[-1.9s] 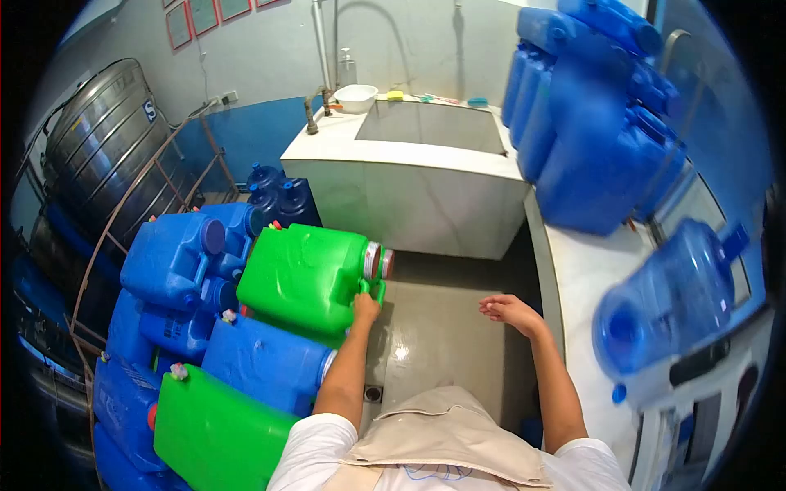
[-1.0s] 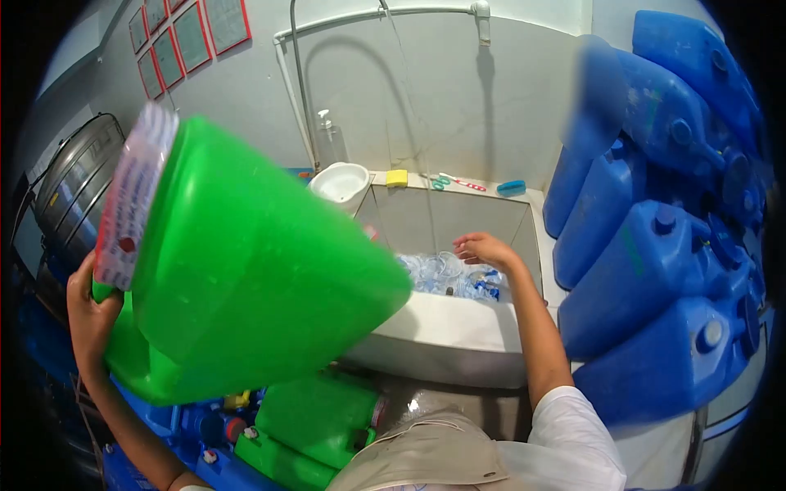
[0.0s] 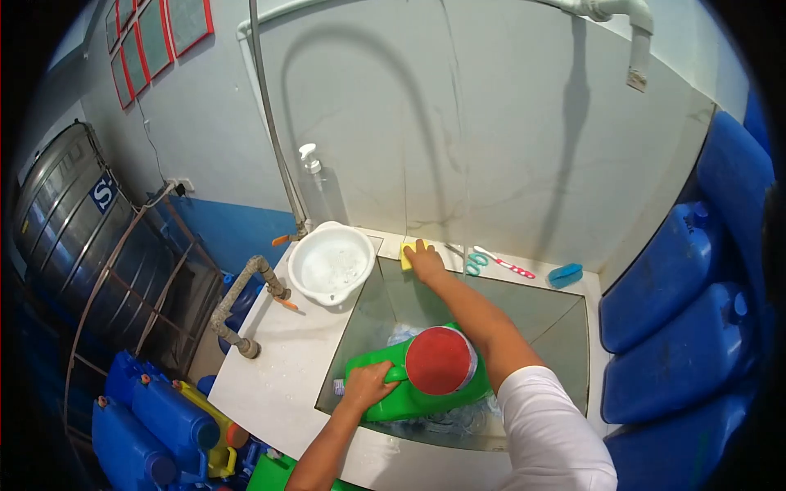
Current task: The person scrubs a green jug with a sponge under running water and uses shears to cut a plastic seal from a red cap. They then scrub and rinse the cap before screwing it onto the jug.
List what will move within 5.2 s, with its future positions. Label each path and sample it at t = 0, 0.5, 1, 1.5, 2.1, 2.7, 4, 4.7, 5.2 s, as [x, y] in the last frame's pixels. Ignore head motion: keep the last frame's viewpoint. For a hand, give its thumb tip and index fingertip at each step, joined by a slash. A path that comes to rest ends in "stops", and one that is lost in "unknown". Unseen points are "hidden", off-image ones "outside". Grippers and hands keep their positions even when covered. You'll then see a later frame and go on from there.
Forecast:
green plastic jug: [411, 383] [450, 374] [470, 385] [447, 368] [442, 370] [421, 363] [445, 365] [512, 353] [501, 372]
yellow sponge: [409, 254] [497, 315] [479, 349] [420, 343] [438, 338] [454, 334] [467, 299] [509, 309] [539, 315]
large red cap: [438, 360] [486, 307] [543, 349] [419, 304] [418, 303] [378, 306] [420, 309] [519, 401] [437, 400]
small red cap: [338, 387] [384, 392] [400, 386] hidden hidden [355, 413] hidden [503, 283] [528, 297]
printed plastic cap seal: [472, 368] [466, 328] [448, 327] [431, 325] [429, 323] [391, 313] [437, 320] [541, 420] [460, 413]
left hand: [398, 378]/[389, 367] [456, 351]/[443, 342] [483, 375]/[471, 363] [406, 348]/[391, 345] [406, 342]/[393, 343] [371, 338]/[361, 342] [392, 336]/[386, 351] [515, 337]/[501, 304] [495, 353]/[480, 328]
right hand: [409, 266]/[411, 248] [496, 331]/[498, 313] [491, 336]/[495, 327] [423, 359]/[427, 338] [415, 384]/[407, 373] [453, 340]/[454, 330] [468, 308]/[479, 290] [521, 343]/[504, 344] [536, 312]/[540, 305]

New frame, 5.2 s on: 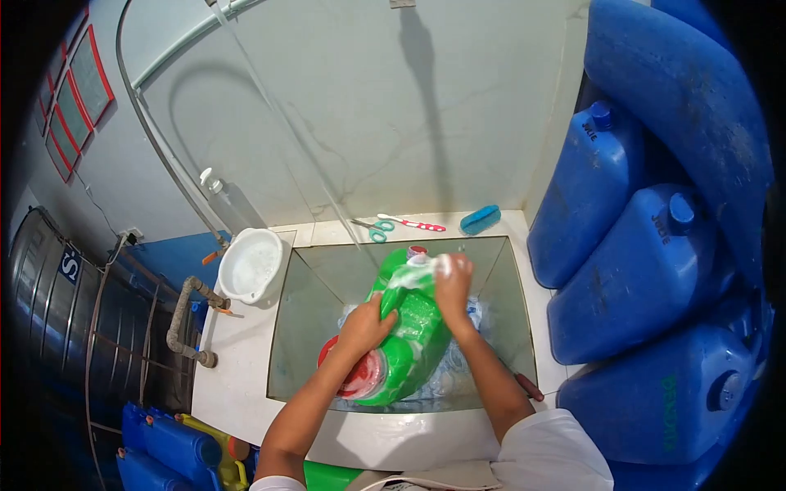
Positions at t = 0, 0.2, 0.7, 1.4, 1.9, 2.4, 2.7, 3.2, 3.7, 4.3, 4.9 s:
green plastic jug: [408, 331] [403, 332] [375, 346] [362, 337] [354, 338] [363, 334] [363, 335] [356, 342] [358, 336] [363, 330] [384, 323]
yellow sponge: [440, 266] [393, 273] [374, 321] [405, 289] [387, 293] [349, 286] [320, 280] [261, 266] [256, 272] stops
large red cap: [350, 368] [344, 363] [300, 342] [299, 373] [302, 376] [319, 375] [326, 374] [323, 373] [325, 374] [320, 361] [400, 294]
small red cap: [416, 252] [420, 253] [421, 332] [310, 274] [299, 284] [317, 269] [321, 266] [313, 270] [306, 275] [326, 258] [312, 269]
printed plastic cap seal: [376, 378] [368, 374] [339, 375] [307, 374] [311, 377] [333, 377] [342, 378] [338, 376] [341, 376] [338, 367] [413, 321]
left hand: [393, 314]/[377, 292] [392, 309]/[378, 292] [366, 351]/[360, 331] [306, 308]/[309, 313] [299, 310]/[303, 317] [314, 306]/[309, 308] [318, 301]/[313, 300] [304, 305]/[295, 298] [308, 305]/[298, 296] [323, 292]/[316, 286] [350, 270]/[341, 266]
right hand: [427, 264]/[431, 257] [389, 278]/[388, 268] [375, 319]/[374, 323] [400, 289]/[402, 286] [380, 298]/[385, 294] [329, 319]/[326, 312] [334, 314]/[331, 309] [258, 277]/[252, 263] [358, 246]/[355, 247] [343, 235]/[339, 239] [335, 220]/[328, 226]

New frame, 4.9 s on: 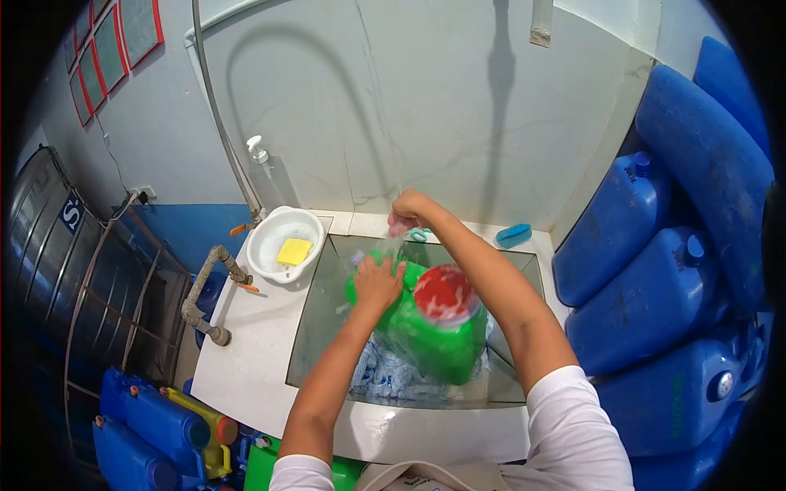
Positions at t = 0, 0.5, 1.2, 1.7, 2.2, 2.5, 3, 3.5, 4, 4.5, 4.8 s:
green plastic jug: [424, 319] [402, 324] [387, 329] [418, 302] [427, 304] [404, 317] [400, 320] [430, 311] [448, 346] [464, 362] [463, 363]
large red cap: [443, 293] [381, 257] [349, 272] [449, 253] [463, 265] [418, 248] [396, 262] [487, 263] [520, 356] [542, 381] [542, 382]
small red cap: [359, 258] [342, 364] [355, 387] [346, 257] [367, 247] [366, 254] [363, 266] [361, 279] [387, 329] [416, 381] [418, 381]
printed plastic cap seal: [452, 320] [395, 276] [368, 283] [448, 273] [460, 281] [424, 270] [410, 283] [469, 289] [503, 347] [530, 374] [521, 401]
left hand: [399, 264]/[388, 258] [372, 299]/[363, 307] [360, 314]/[356, 320] [408, 256]/[400, 243] [424, 255]/[423, 241] [389, 276]/[372, 275] [369, 294]/[355, 292] [427, 280]/[424, 267] [392, 339]/[380, 330] [409, 399]/[409, 370] [426, 385]/[418, 371]
right hand: [397, 212]/[389, 217] [396, 206]/[390, 213] [400, 211]/[394, 218] [396, 212]/[392, 219] [398, 211]/[390, 214] [394, 203]/[389, 211] [398, 210]/[390, 217] [394, 235]/[399, 243] [432, 363]/[453, 349] [463, 393]/[478, 380] [469, 391]/[485, 378]

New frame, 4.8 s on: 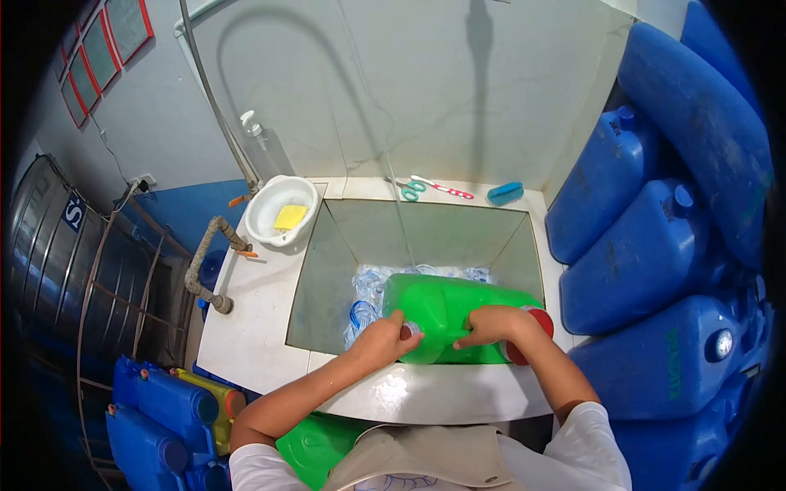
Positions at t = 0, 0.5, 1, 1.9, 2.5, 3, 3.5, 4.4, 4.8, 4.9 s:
teal-handled scissors: [409, 189] hidden hidden [427, 256] [412, 280] [393, 261] [373, 280] [417, 224] [517, 263] [533, 280]
small red cap: [408, 331] hidden hidden [393, 228] [377, 246] [378, 272] [385, 272] [397, 271] [286, 290] [273, 298]
printed plastic cap seal: [507, 347] hidden hidden [508, 330] stops
left hand: [416, 335]/[408, 321] [420, 336]/[413, 316] [400, 204]/[401, 209] [399, 229]/[394, 222] [382, 249]/[378, 239] [386, 273]/[383, 263] [380, 291]/[385, 275] [393, 264]/[395, 247] [285, 280]/[283, 277] [271, 288]/[270, 286]
right hand: [458, 342]/[475, 330] [391, 180]/[392, 186] [385, 179]/[382, 182] [424, 243]/[428, 269] [420, 263]/[413, 299] [395, 271]/[404, 261] [388, 283]/[388, 266] [431, 229]/[435, 215] [507, 265]/[518, 266] [522, 280]/[533, 284]

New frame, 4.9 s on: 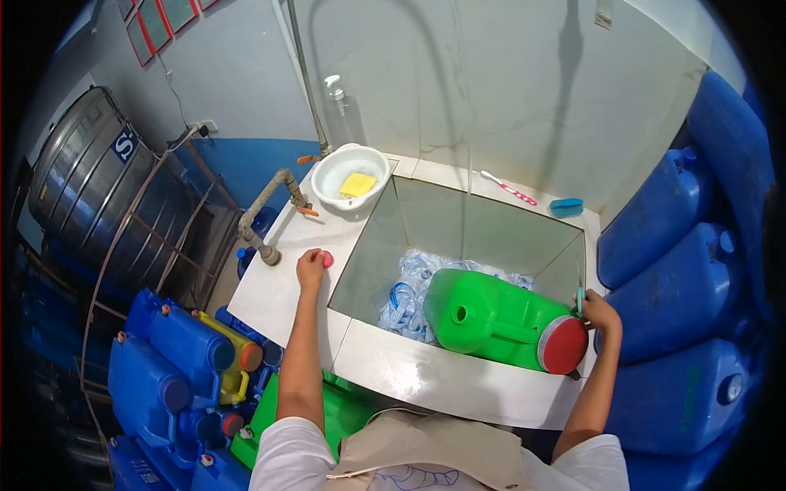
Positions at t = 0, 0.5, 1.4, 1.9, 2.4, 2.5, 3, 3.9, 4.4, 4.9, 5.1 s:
green plastic jug: [497, 319] [424, 304] [421, 305] [425, 309] stops
teal-handled scissors: [580, 295] [505, 298] [512, 304] [406, 255] [485, 225] [481, 270] [494, 283] [463, 231] [483, 197] [526, 232] [500, 194]
large red cap: [564, 345] [463, 316] [439, 310] [439, 311] [434, 257] [435, 249] [459, 255] [456, 250] [464, 229] [409, 174] [394, 192]
printed plastic cap seal: [544, 340] [487, 300] [468, 317] [469, 320] [421, 232] [428, 226] [466, 236] [459, 228] [461, 221] hidden hidden
left hand: [325, 249]/[324, 247] [459, 283]/[463, 276] [432, 290]/[418, 280] [426, 298]/[414, 307] [426, 243]/[418, 242] [432, 237]/[418, 232] [459, 242]/[448, 229] [456, 238]/[452, 223] [464, 238]/[455, 220] [403, 199]/[387, 176] [380, 197]/[378, 186]
right hand: [571, 291]/[578, 299] [489, 297]/[491, 290] [497, 302]/[496, 286] [405, 248]/[401, 261] [485, 218]/[473, 238] [490, 248]/[477, 278] [515, 269]/[495, 304] [485, 241]/[486, 222] [489, 206]/[495, 193] [529, 229]/[538, 228] [503, 199]/[512, 191]

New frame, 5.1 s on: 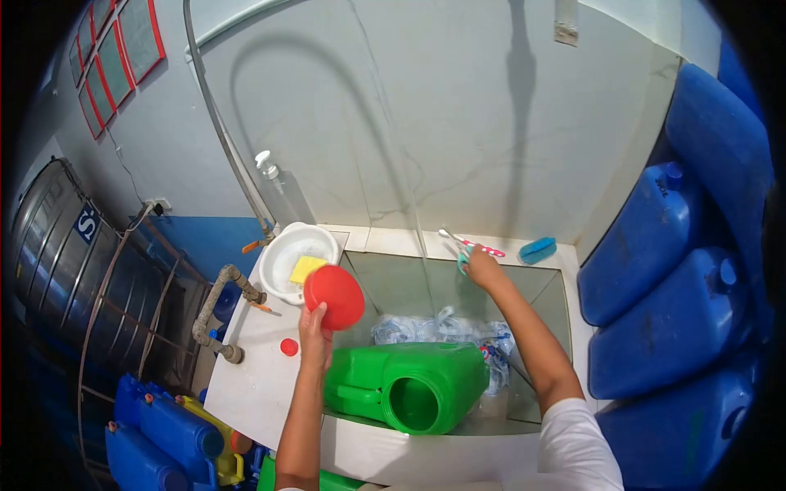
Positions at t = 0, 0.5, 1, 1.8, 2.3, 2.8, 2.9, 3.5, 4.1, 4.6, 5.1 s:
green plastic jug: [405, 384] [405, 384] [405, 384] [405, 384] [405, 384] [405, 384] [405, 384] [398, 375] [430, 336] [401, 352] [393, 353]
yellow sponge: [307, 269] [307, 269] [294, 273] [367, 304] [347, 270] [292, 317] [307, 309] [444, 343] [451, 275] [392, 319] [419, 302]
teal-handled scissors: [462, 254] [418, 243] stops
large red cap: [334, 297] [350, 321] [341, 332] [367, 297] [378, 318] [274, 356] stops
left hand: [323, 301]/[321, 285] [334, 314]/[344, 307] [331, 330]/[335, 316] [341, 289]/[369, 279] [336, 294]/[362, 281] [243, 353]/[254, 347] [244, 352]/[240, 346] [377, 383]/[368, 368] [413, 314]/[401, 309] [359, 342]/[357, 344] [349, 335]/[349, 349]
right hand: [466, 262]/[474, 251] [424, 241]/[426, 239] [296, 273]/[289, 256] [369, 304]/[369, 287] [351, 282]/[353, 269] [285, 299]/[280, 307] [304, 291]/[293, 301] [446, 344]/[441, 336] [447, 292]/[451, 277] [403, 328]/[401, 318] [420, 317]/[426, 307]

